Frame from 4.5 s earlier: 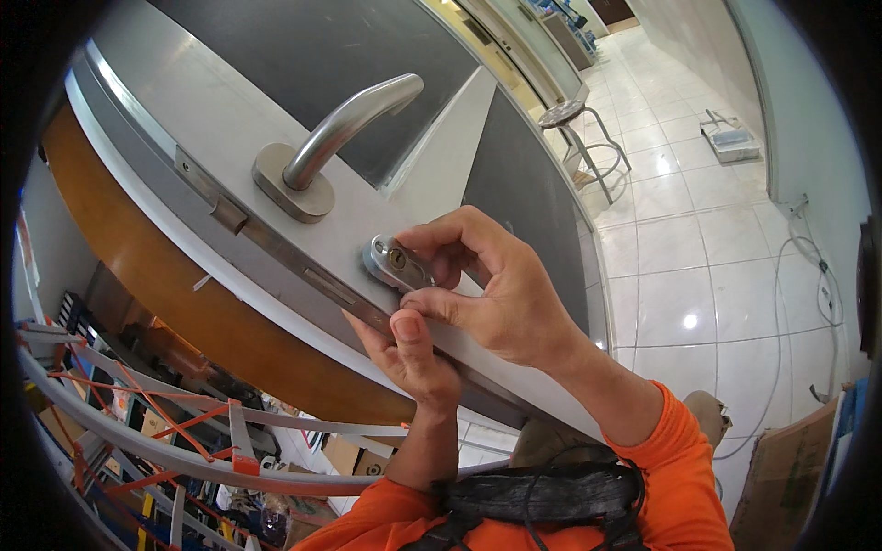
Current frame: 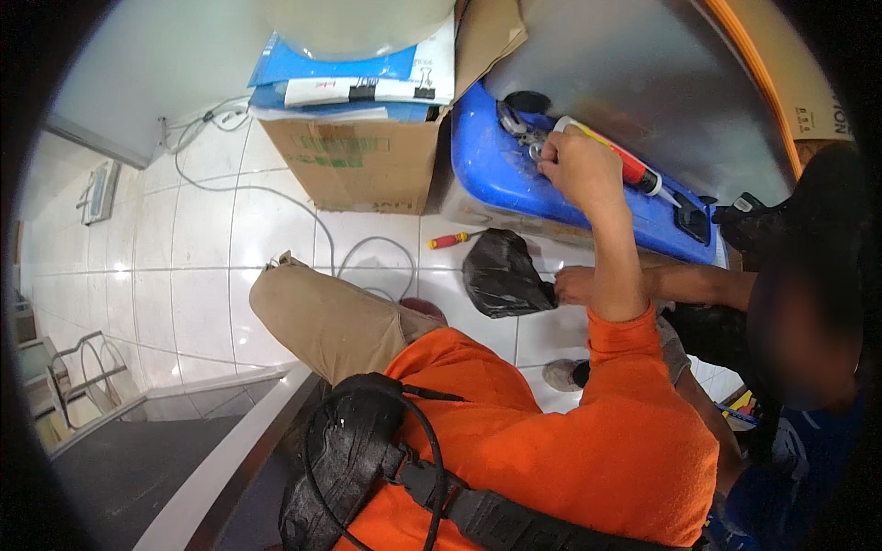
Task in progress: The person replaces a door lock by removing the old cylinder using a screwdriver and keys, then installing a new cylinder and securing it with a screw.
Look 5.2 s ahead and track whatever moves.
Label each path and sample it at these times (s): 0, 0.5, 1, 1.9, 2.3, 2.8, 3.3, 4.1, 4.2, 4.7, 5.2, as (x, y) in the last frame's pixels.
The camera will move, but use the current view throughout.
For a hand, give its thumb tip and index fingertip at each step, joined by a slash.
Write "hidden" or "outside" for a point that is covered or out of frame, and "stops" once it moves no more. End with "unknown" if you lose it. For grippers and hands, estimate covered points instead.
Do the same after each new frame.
right hand: (546, 166)/(552, 157) (525, 144)/(516, 138) (435, 120)/(431, 112) unknown

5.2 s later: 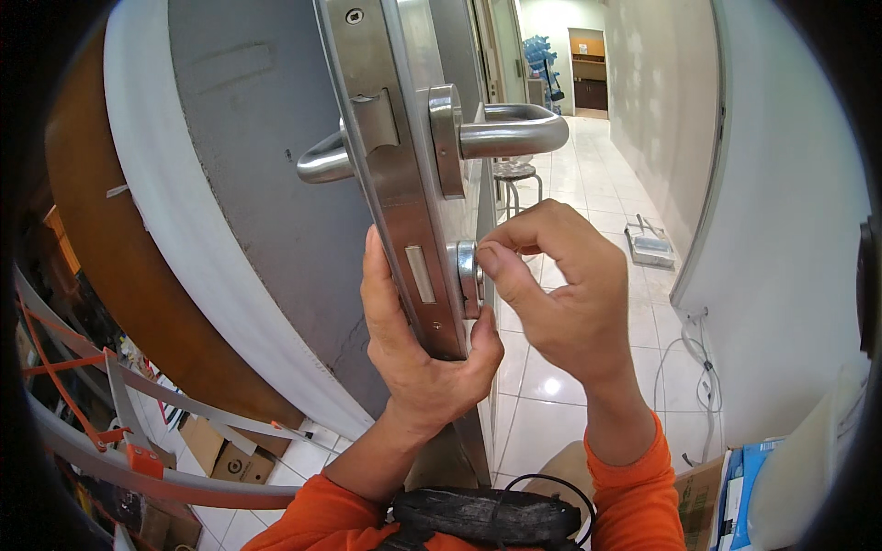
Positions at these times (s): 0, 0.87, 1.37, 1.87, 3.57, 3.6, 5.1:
oval metal lock cylinder plate: (469, 278) hidden hidden hidden (439, 271) (437, 271) (452, 273)
red and yellow screwdriver: hidden hidden outside hidden (600, 249) (599, 249) (614, 237)
gray door with metal lever handle: (441, 220) hidden hidden (458, 320) (435, 206) (432, 206) (436, 213)
right hand: (494, 255)/(495, 248) (654, 474)/(667, 468) unknown

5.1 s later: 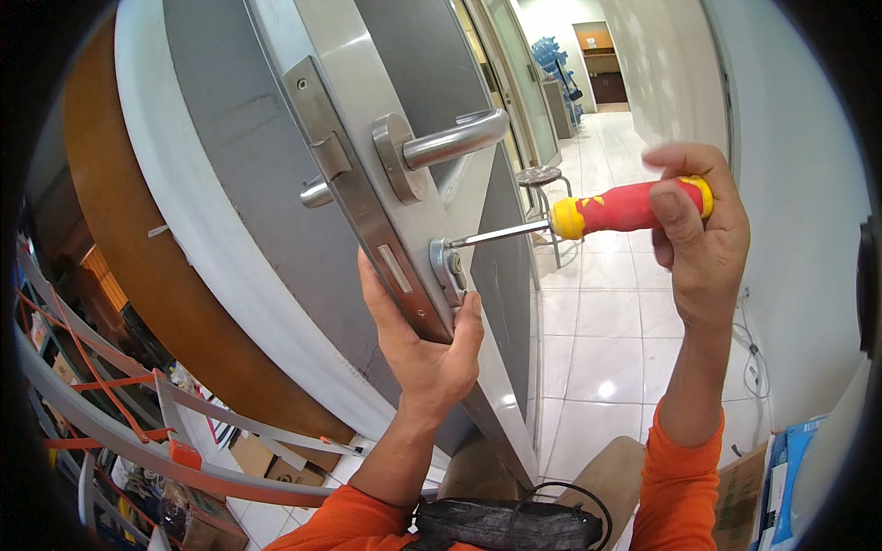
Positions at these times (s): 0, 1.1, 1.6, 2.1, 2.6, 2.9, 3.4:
red and yellow screwdriver: (590, 215) (588, 233) (585, 222) (581, 219) (585, 220) (580, 230) (581, 236)
right hand: (666, 178)/(650, 157) (652, 203)/(652, 177) (638, 209)/(642, 183) (633, 186)/(632, 166) (645, 206)/(648, 172) (630, 230)/(633, 182) (619, 264)/(607, 204)

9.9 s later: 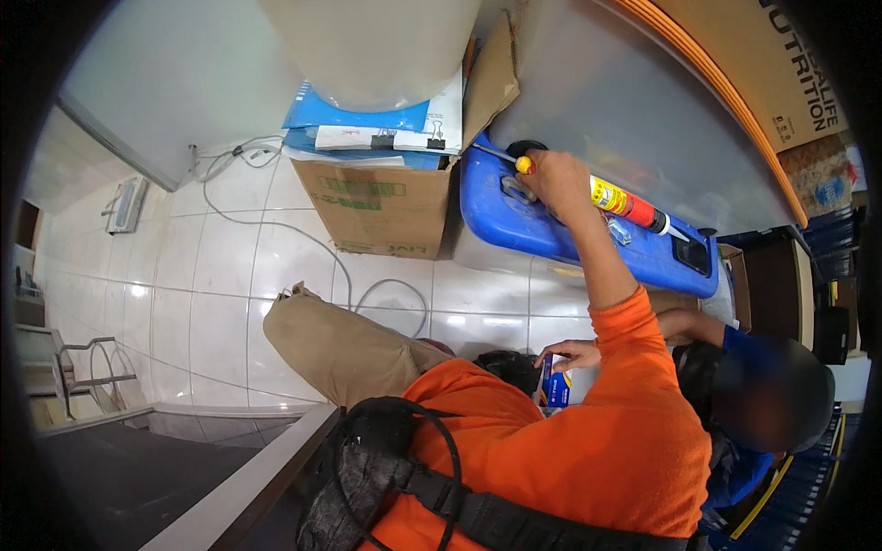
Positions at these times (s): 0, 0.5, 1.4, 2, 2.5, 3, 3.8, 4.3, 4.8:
red and yellow screwdriver: (522, 164) (519, 154) hidden hidden hidden hidden hidden (103, 490) hidden
right hand: (523, 173)/(531, 166) (523, 163)/(525, 144) unknown

